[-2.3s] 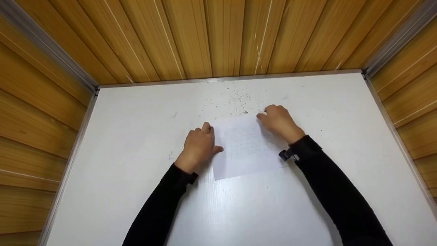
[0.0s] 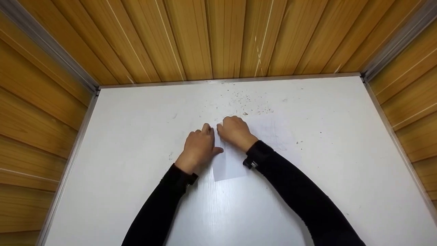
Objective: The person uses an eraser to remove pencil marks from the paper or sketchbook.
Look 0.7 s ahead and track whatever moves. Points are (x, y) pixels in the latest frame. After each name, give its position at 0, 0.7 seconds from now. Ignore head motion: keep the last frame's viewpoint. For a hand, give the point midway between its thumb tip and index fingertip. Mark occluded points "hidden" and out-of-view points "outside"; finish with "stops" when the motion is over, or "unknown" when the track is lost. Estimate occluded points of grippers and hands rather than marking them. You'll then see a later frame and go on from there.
small white eraser: (221, 124) (273, 116)
right hand: (227, 130) (276, 118)

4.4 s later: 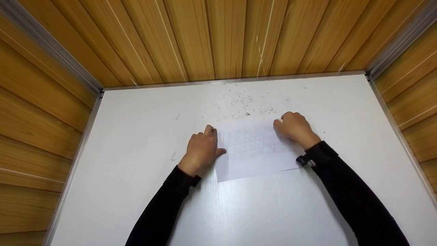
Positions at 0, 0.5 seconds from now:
small white eraser: (281, 121) (269, 118)
right hand: (283, 127) (271, 121)

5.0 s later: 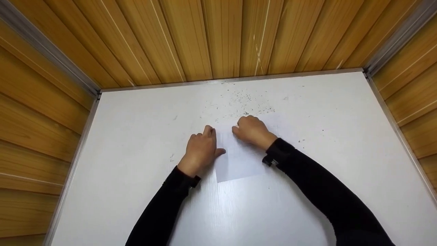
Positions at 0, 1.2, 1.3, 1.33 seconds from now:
small white eraser: (237, 126) (223, 129) stops
right hand: (242, 133) (229, 136) stops

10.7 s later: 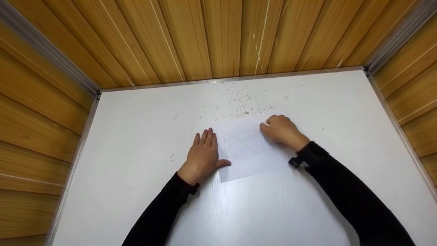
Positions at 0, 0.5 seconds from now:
small white eraser: (266, 124) (290, 122)
right hand: (268, 129) (292, 126)

